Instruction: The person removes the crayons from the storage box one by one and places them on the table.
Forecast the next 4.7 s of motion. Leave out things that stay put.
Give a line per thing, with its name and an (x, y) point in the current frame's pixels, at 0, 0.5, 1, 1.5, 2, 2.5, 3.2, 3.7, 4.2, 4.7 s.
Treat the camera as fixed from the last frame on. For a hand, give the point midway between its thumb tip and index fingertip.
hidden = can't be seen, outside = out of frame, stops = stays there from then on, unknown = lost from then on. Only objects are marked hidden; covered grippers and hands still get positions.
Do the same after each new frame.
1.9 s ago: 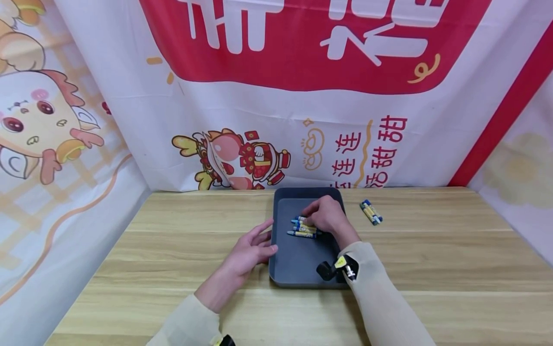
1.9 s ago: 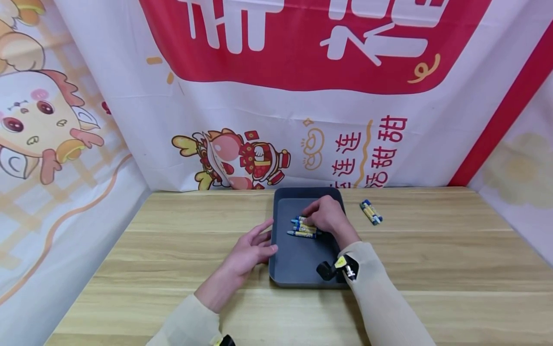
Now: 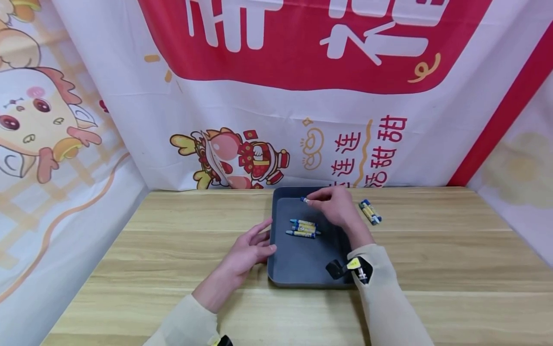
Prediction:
dark blue crayon: (314, 203) (329, 198) (349, 197) (358, 199) (362, 203) (365, 204) (374, 207) stops
right hand: (304, 200) (322, 194) (340, 192) (352, 193) (357, 198) (360, 198) (369, 199) stops

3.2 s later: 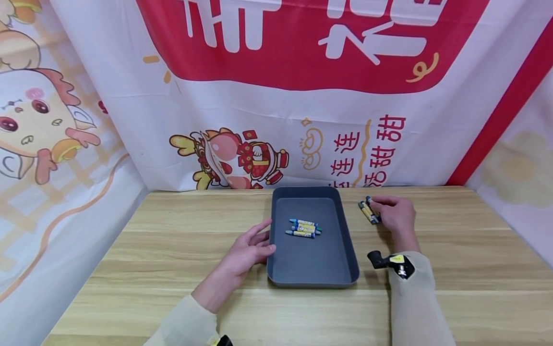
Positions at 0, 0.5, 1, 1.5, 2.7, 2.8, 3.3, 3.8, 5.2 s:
right hand: (369, 199) (370, 200) (372, 201) (372, 201) (351, 191) (348, 190) (335, 188) (322, 189) (300, 195)

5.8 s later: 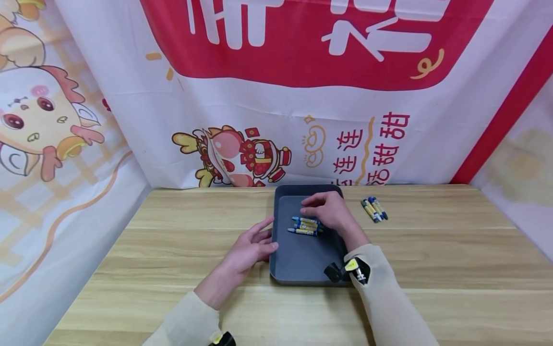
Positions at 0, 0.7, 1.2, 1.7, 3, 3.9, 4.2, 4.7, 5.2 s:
light blue crayon: (305, 220) (305, 220) (305, 221) (306, 221) (306, 208) (328, 197) (335, 195) (349, 192) (359, 189)
right hand: (298, 205) (300, 215) (300, 217) (300, 219) (300, 205) (321, 193) (328, 190) (343, 188) (355, 186)

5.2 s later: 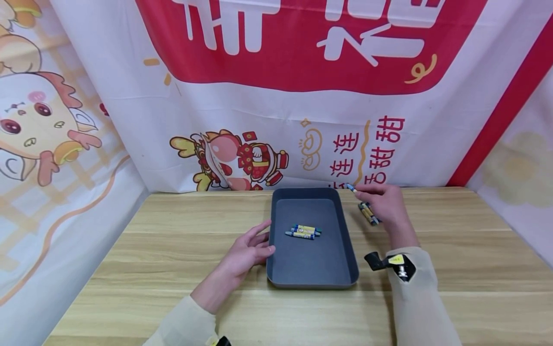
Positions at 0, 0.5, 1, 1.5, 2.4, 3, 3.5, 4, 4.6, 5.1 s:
light blue crayon: (355, 191) (366, 195) (369, 201) (374, 206) (380, 208) stops
right hand: (351, 189) (361, 192) (364, 195) (368, 199) (377, 202) (376, 204) (377, 205) (376, 198) (364, 186) (353, 183)

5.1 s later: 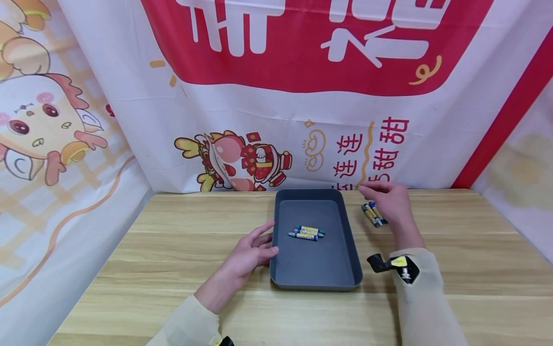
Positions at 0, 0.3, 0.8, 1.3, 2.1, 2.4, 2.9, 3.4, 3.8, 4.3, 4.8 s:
teal green crayon: (311, 230) (311, 230) (311, 230) (311, 230) (311, 230) (311, 230) (311, 230) (310, 229) (311, 229) (311, 227) (313, 216)
right hand: (356, 184) (348, 184) (334, 184) (320, 187) (302, 203) (301, 211) (301, 221) (301, 225) (301, 227) (301, 224) (303, 214)

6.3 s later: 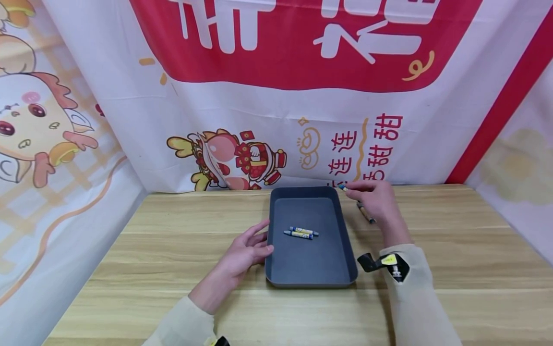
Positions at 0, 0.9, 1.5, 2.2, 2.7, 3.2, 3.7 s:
teal green crayon: (349, 191) (371, 193) (379, 200) (383, 206) stops
right hand: (341, 188) (363, 187) (373, 193) (378, 198) (379, 201) (379, 200) (380, 195)

